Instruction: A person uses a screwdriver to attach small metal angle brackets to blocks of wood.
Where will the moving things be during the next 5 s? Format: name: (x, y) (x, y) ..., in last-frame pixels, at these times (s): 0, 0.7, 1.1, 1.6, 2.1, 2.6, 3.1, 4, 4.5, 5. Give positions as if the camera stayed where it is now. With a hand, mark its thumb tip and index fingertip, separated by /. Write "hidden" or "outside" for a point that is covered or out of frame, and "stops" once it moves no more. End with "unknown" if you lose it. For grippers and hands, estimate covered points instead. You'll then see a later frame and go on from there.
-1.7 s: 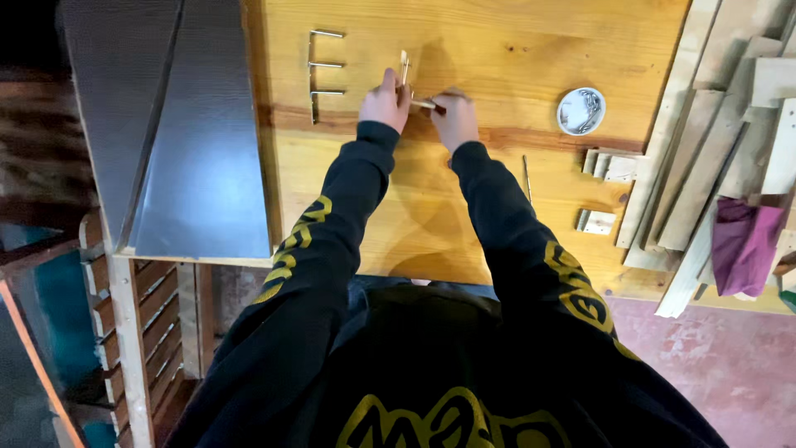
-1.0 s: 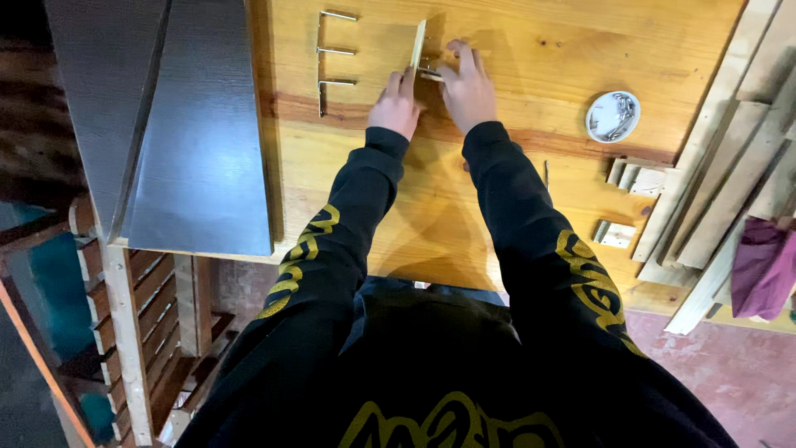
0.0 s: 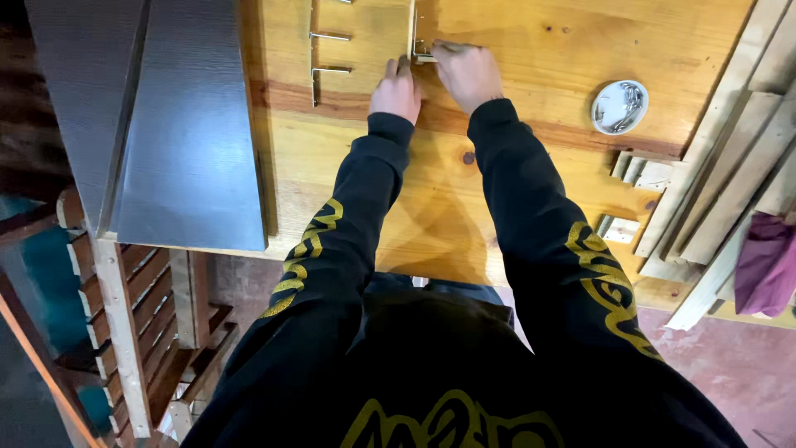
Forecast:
thin wooden board with block attached: (414, 40) (416, 31) (418, 30) (419, 43) (415, 58) stops
metal angle bracket: (322, 71) (322, 71) (322, 71) (322, 71) (322, 71) (330, 64) (377, 175) (438, 234) (416, 231) (433, 225)
small wooden block with holes: (622, 230) (622, 230) (622, 230) (622, 230) (622, 230) (622, 230) (622, 230) (550, 234) (444, 217) (438, 208)
left hand: (415, 82)/(405, 55) (423, 31)/(404, 59) (424, 31)/(406, 59) (420, 71)/(400, 37) (343, 108)/(343, 103) (324, 75)/(315, 79) (362, 185)/(360, 193) (421, 244)/(415, 244) (403, 240)/(396, 240) (420, 229)/(414, 232)
right hand: (440, 59)/(436, 52) (435, 52)/(436, 43) (451, 63)/(438, 41) (451, 59)/(445, 24) (483, 175)/(497, 157) (542, 261)/(555, 256) (568, 269)/(589, 266) (543, 241)/(558, 222) (439, 235)/(461, 193) (448, 214)/(449, 213)

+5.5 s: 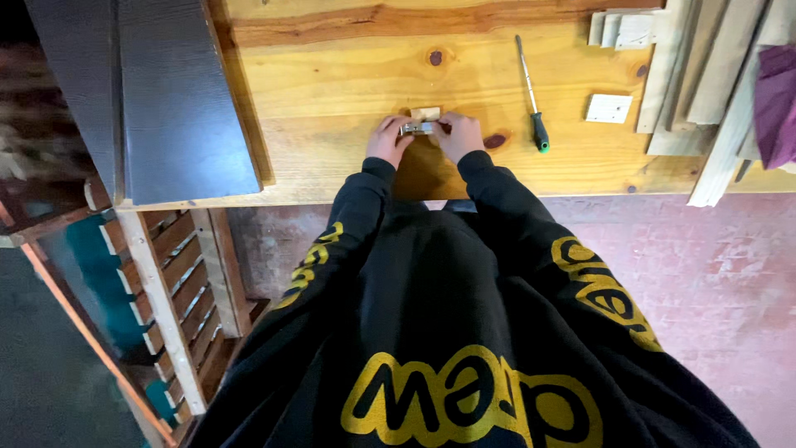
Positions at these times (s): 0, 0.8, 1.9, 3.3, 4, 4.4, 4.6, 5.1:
metal angle bracket: (415, 128) (422, 130) (434, 124) (447, 119) stops
small wooden block with holes: (425, 118) (428, 117) (445, 116) (451, 107) stops
left hand: (412, 136)/(413, 118) (422, 134)/(418, 121) (430, 126)/(425, 119) (435, 123)/(435, 119) stops
right hand: (431, 124)/(437, 123) (438, 124)/(445, 118) (518, 99)/(539, 86) (459, 117)/(459, 96) stops

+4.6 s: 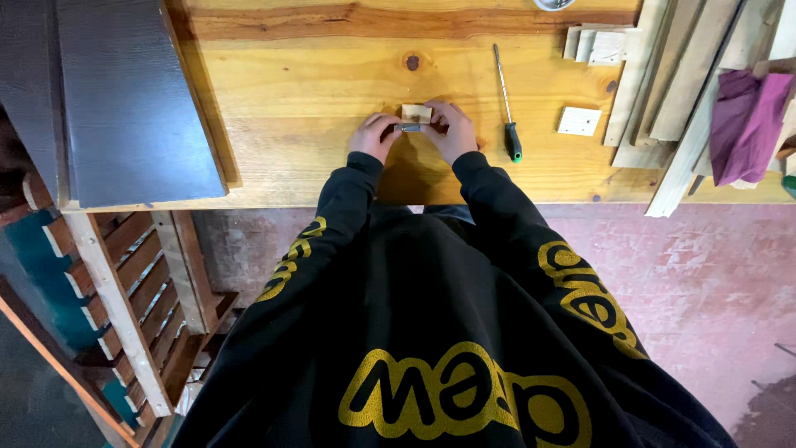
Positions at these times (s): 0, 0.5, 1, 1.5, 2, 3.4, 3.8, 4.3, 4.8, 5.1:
left hand: (401, 130)/(403, 121) (399, 134)/(401, 122) (409, 166)/(403, 144) (411, 153)/(408, 145) (415, 149)/(409, 138) (419, 155)/(421, 149) (417, 152)/(419, 151) (414, 147)/(414, 148) (421, 133)/(420, 118) (422, 135)/(420, 120)
right hand: (421, 127)/(425, 105) (422, 127)/(424, 105) (419, 129)/(421, 107) (447, 93)/(445, 73) outside (432, 130)/(430, 129) (429, 123)/(423, 125) (425, 130)/(424, 123) stops

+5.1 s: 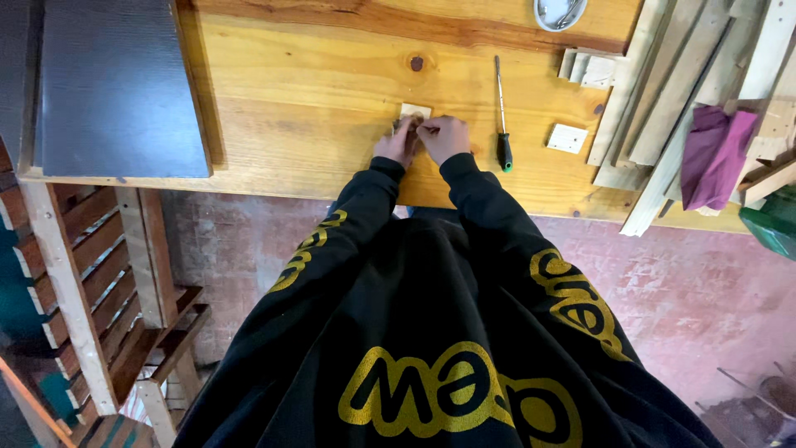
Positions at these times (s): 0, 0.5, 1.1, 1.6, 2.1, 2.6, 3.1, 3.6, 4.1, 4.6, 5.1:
screwdriver with black and green handle: (502, 116) (502, 111) (483, 149) (466, 142) (458, 139) (438, 131) (444, 138) (438, 141) (450, 139) (446, 135) (431, 134)
left hand: (418, 135)/(417, 120) (414, 132)/(419, 124) (425, 128)/(424, 118) (422, 130)/(426, 119) (423, 127)/(427, 116) (425, 126)/(428, 117) (424, 128)/(426, 119) (424, 131)/(426, 121) (426, 127)/(427, 120) (424, 130)/(426, 112) (422, 128)/(422, 98)
right hand: (420, 130)/(421, 126) (476, 132)/(510, 111) (495, 161)/(505, 153) (481, 150)/(486, 142) (472, 143)/(471, 131) (458, 131)/(461, 144) (453, 143)/(468, 155) (461, 153)/(458, 155) (455, 150)/(470, 152) (455, 148)/(465, 148) (460, 150)/(445, 135)

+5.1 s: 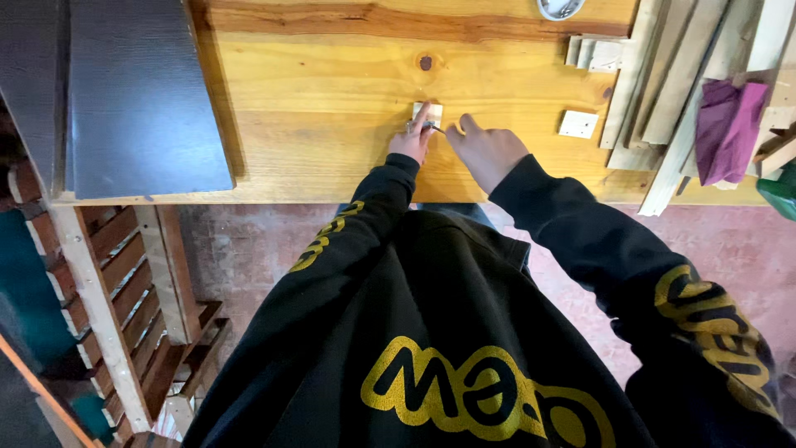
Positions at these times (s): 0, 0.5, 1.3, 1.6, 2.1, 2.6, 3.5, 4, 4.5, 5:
screwdriver with black and green handle: (445, 133) (458, 133) (461, 129) (450, 132) (465, 128) (454, 132) (452, 132) (457, 137) (460, 139) (501, 137)
right hand: (473, 147)/(457, 133) (464, 146)/(478, 147) (467, 129)/(474, 123) (468, 140)/(466, 141) (472, 136)/(479, 107) (467, 145)/(478, 141) (476, 146)/(464, 135) (465, 150)/(478, 147) (466, 151)/(476, 148) (498, 158)/(513, 153)

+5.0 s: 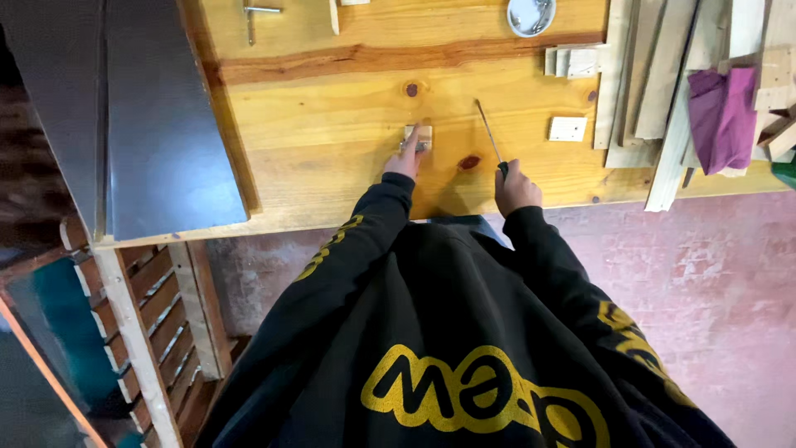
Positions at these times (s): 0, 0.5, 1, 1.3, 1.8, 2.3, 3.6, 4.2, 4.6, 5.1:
screwdriver with black and green handle: (496, 152) (501, 143) (501, 143) (501, 143) (501, 143) (501, 143) (501, 143) (501, 143) (502, 138) (468, 157)
small metal screw: hidden hidden hidden hidden hidden (426, 151) (411, 147) (407, 145) hidden hidden
left hand: (422, 154)/(420, 121) (398, 179)/(388, 161) (398, 187)/(381, 155) (395, 190)/(377, 158) (404, 173)/(397, 140) (412, 158)/(413, 144) (413, 154)/(410, 145) (412, 153)/(410, 144) (416, 149)/(413, 142) (416, 146)/(415, 139)
right hand: (497, 172)/(512, 166) (514, 112)/(525, 116) (530, 18)/(522, 26) (525, 24)/(527, 23) (482, 113)/(481, 112) (429, 155)/(431, 151) (415, 149)/(418, 151) (408, 151)/(413, 144) (502, 165)/(522, 151) (475, 171)/(488, 163)

